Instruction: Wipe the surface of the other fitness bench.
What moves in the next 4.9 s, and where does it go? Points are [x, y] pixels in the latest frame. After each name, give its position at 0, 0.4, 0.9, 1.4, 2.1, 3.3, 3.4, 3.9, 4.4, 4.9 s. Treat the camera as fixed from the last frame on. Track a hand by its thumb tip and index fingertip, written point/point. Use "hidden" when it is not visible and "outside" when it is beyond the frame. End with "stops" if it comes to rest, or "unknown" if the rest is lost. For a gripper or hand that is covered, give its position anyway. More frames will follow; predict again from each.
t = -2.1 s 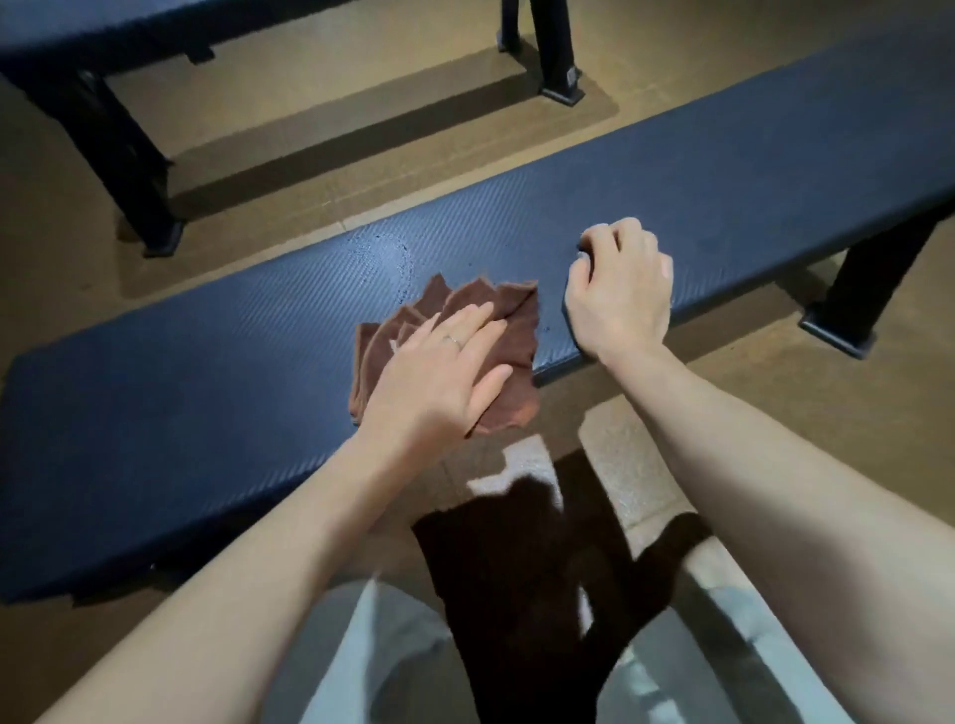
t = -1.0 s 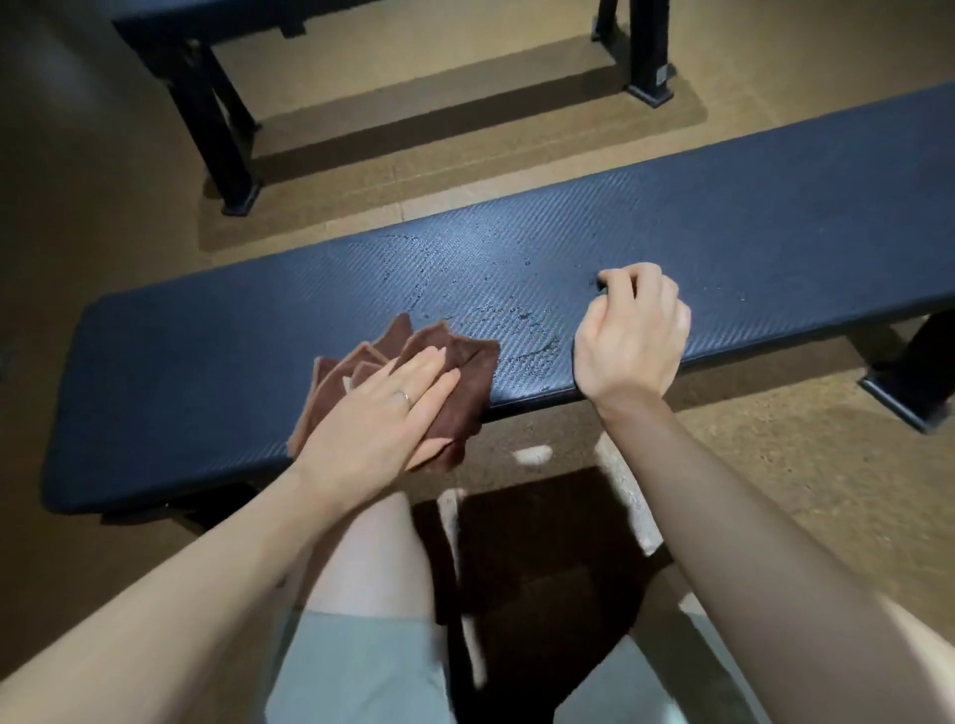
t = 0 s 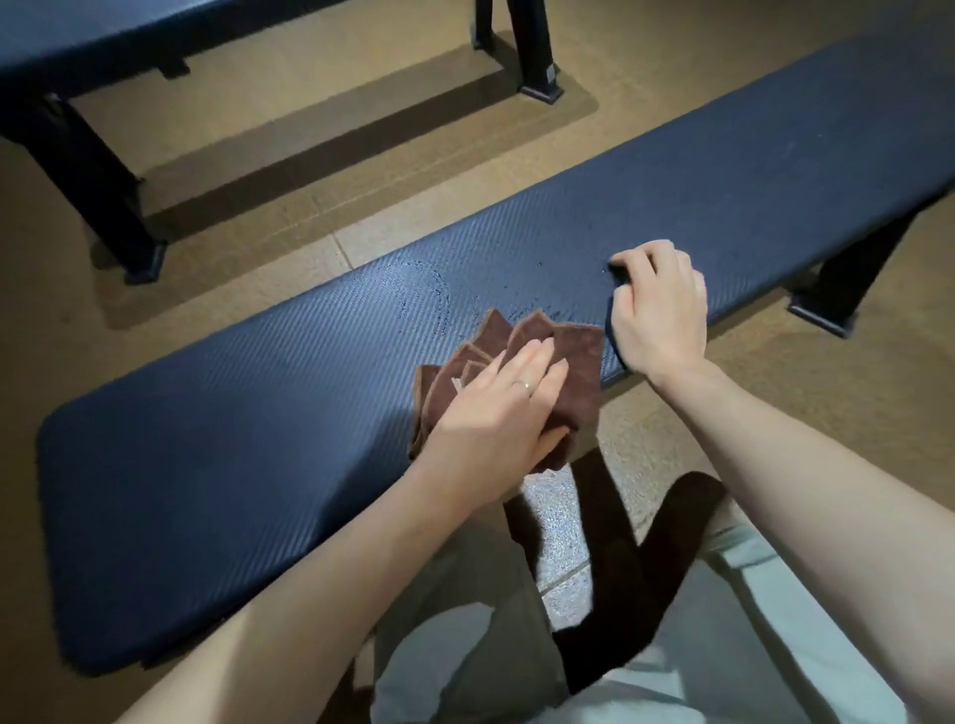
brown cleaning cloth: [510, 388] [470, 366] [466, 339] [482, 338] [470, 330] [486, 295] [478, 302] [406, 309] [421, 308] [460, 283]
left hand: [554, 422]/[551, 360] [514, 369]/[514, 327] [509, 364]/[499, 314] [481, 363]/[447, 307] [439, 297]/[452, 285] [508, 292]/[504, 223] [553, 295]/[544, 236] [465, 310]/[474, 265] [488, 312]/[469, 242] [521, 298]/[507, 239]
right hand: [631, 286]/[617, 270] [628, 286]/[618, 268] [631, 286]/[621, 269] [619, 289]/[614, 269] [530, 313]/[538, 269] [562, 288]/[566, 261] [600, 273]/[600, 249] [613, 285]/[609, 276] [616, 292]/[612, 278] [674, 271]/[669, 254]

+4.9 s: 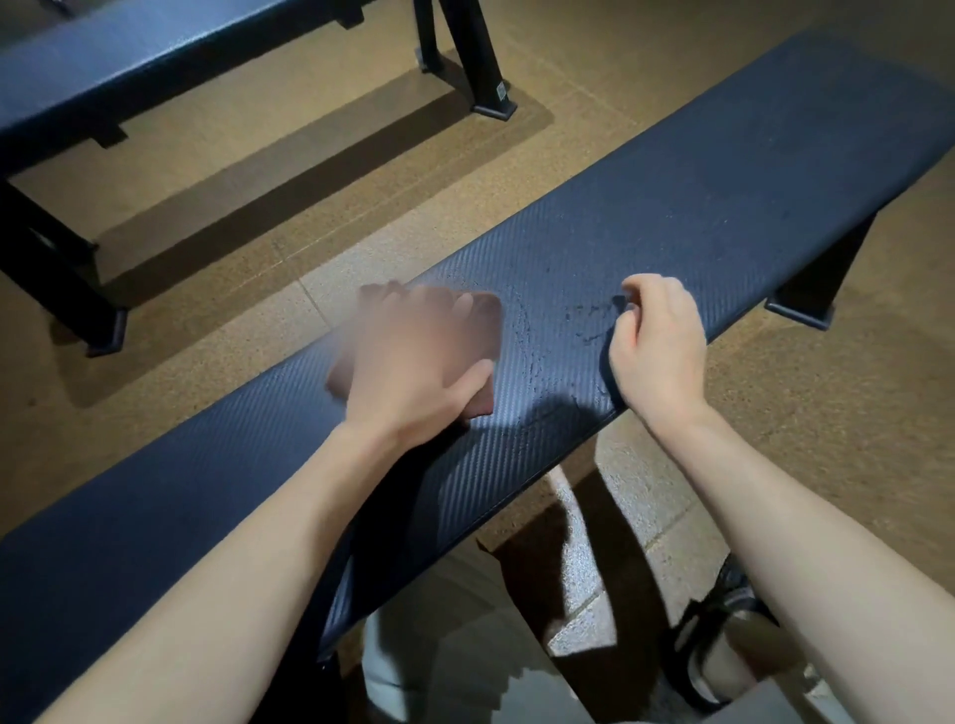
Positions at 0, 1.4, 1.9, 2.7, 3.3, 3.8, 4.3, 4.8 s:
brown cleaning cloth: [418, 351] [503, 282] [455, 424] [575, 374] [596, 359] [688, 296] [622, 267] [600, 256]
left hand: [483, 360]/[462, 296] [541, 306]/[551, 259] [485, 480]/[505, 419] [616, 432]/[624, 350] [635, 416]/[637, 335] [723, 354]/[732, 282] [644, 302]/[660, 251] [625, 299]/[637, 251]
right hand: [639, 313]/[632, 294] [650, 309]/[646, 301] [653, 308]/[648, 301] [727, 213]/[715, 217] [769, 190]/[757, 198] [776, 191]/[761, 199] [766, 194]/[760, 203] [768, 191]/[759, 203]

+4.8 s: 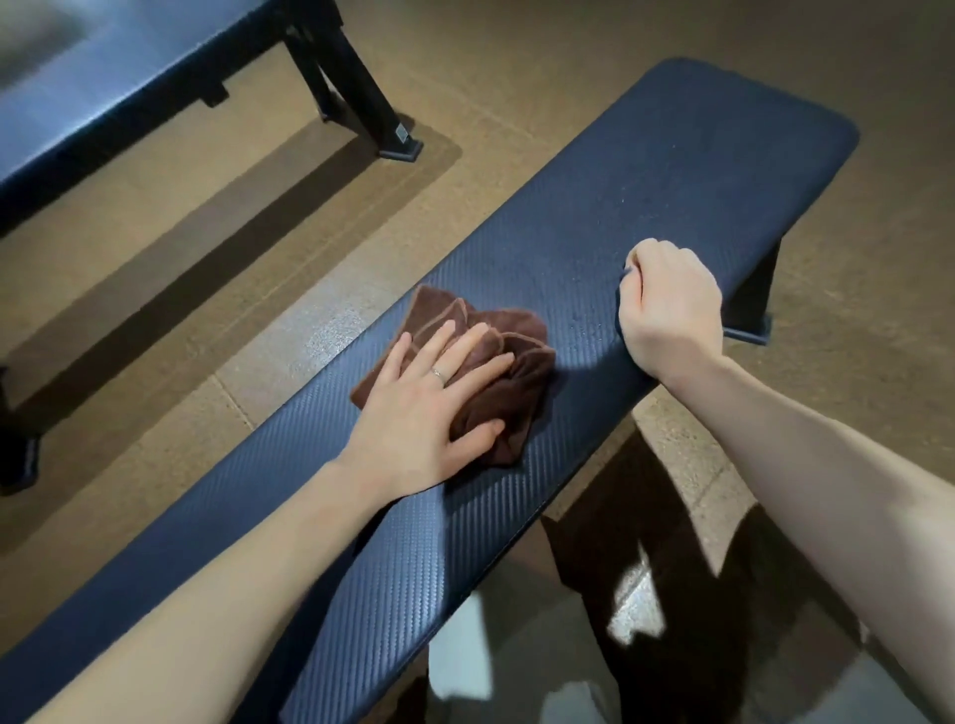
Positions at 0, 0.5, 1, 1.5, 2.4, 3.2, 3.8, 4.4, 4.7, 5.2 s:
brown cleaning cloth: [457, 373] [448, 296] [504, 238] [499, 283] [617, 285] [683, 267] [691, 239] [646, 235] [630, 198] [658, 140]
left hand: [489, 420]/[500, 357] [461, 315]/[459, 267] [538, 238]/[525, 199] [533, 310]/[536, 263] [655, 338]/[673, 293] [730, 312]/[720, 255] [747, 269]/[743, 225] [662, 277]/[685, 236] [659, 235]/[668, 194] [686, 162]/[696, 133]
right hand: [635, 264]/[632, 274] [643, 267]/[638, 277] [638, 267]/[634, 277] [636, 269]/[635, 278] [723, 233]/[725, 219] [759, 130]/[760, 140] [773, 131]/[763, 145] [779, 140]/[771, 152] stops

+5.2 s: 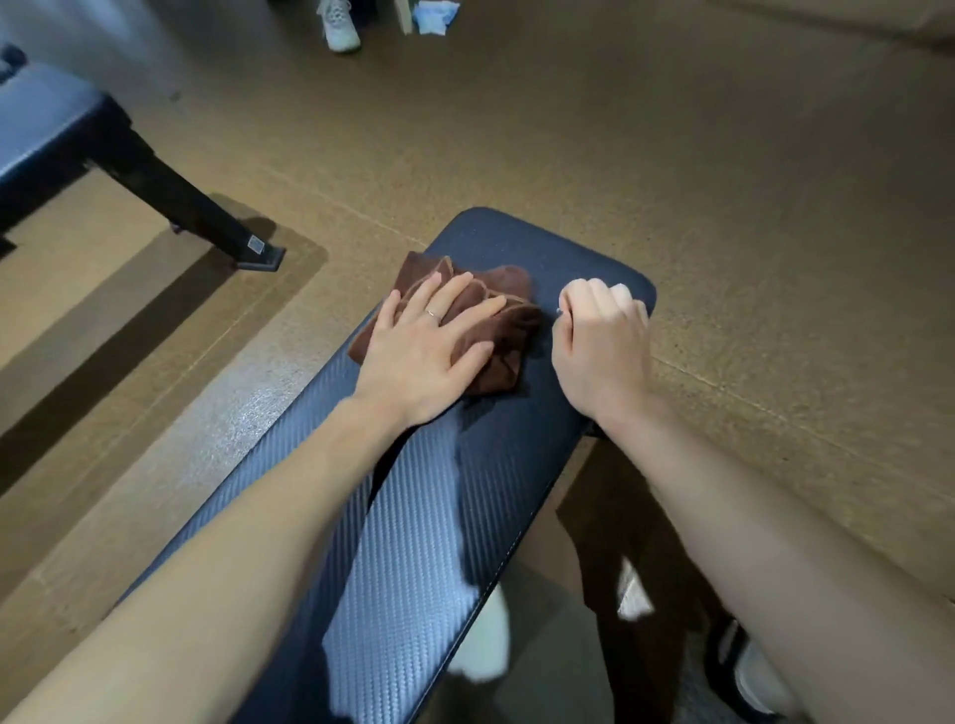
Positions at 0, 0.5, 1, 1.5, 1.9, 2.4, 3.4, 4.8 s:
brown cleaning cloth: [451, 321] [411, 367] [327, 404] [428, 280] [397, 313] [464, 280] [536, 390] [597, 280]
left hand: [481, 347]/[494, 305] [446, 388]/[455, 340] [334, 409]/[329, 356] [447, 272]/[436, 238] [425, 313]/[417, 268] [503, 308]/[505, 266] [578, 441]/[596, 378] [649, 306]/[635, 259]
right hand: [572, 312]/[569, 318] [566, 311]/[567, 315] [573, 312]/[571, 319] [567, 312]/[567, 314] [568, 312]/[567, 317] [593, 321]/[600, 288] [654, 309]/[647, 267] [611, 382]/[625, 330]

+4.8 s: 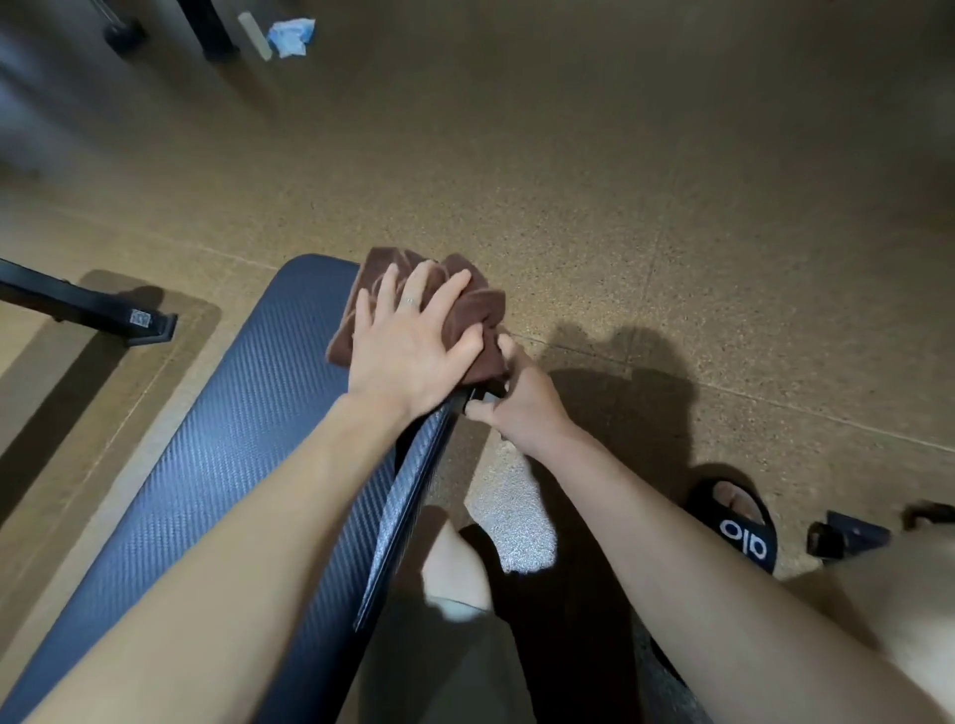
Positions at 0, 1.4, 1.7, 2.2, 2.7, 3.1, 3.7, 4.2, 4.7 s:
brown cleaning cloth: [421, 313] [419, 349] [410, 403] [440, 308] [288, 283] [274, 305] hidden hidden hidden
left hand: [474, 331]/[460, 281] [476, 396]/[463, 317] [458, 467]/[454, 374] [473, 294]/[456, 290] [284, 267]/[274, 254] [275, 277]/[244, 285] unknown
right hand: [470, 408]/[476, 351] [497, 400]/[486, 364] [498, 406]/[483, 364] [508, 410]/[491, 379] [490, 408]/[487, 332] [478, 303]/[459, 223] unknown

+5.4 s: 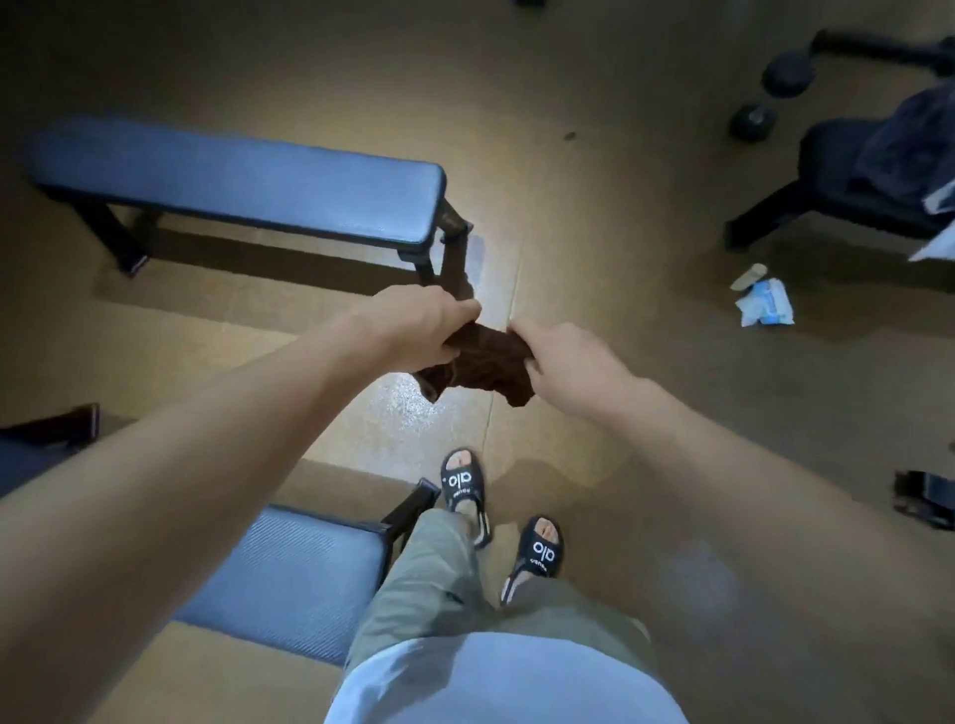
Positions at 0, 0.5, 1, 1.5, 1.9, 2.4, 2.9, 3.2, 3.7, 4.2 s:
brown cleaning cloth: [477, 363] [398, 210] [387, 163] [391, 201] [393, 203] [394, 189] [395, 210] [396, 176] [400, 197] [410, 203]
left hand: [456, 344]/[462, 325] [376, 205]/[369, 204] [363, 153]/[358, 155] [376, 223]/[367, 217] [357, 198]/[357, 207] stops
right hand: [529, 352]/[515, 339] [434, 202]/[421, 199] [413, 145]/[402, 145] [404, 213]/[397, 201] [376, 212]/[377, 193] [381, 194]/[381, 179] [382, 214]/[384, 200] [384, 179]/[388, 164] [390, 200]/[392, 186] [401, 208]/[404, 192]

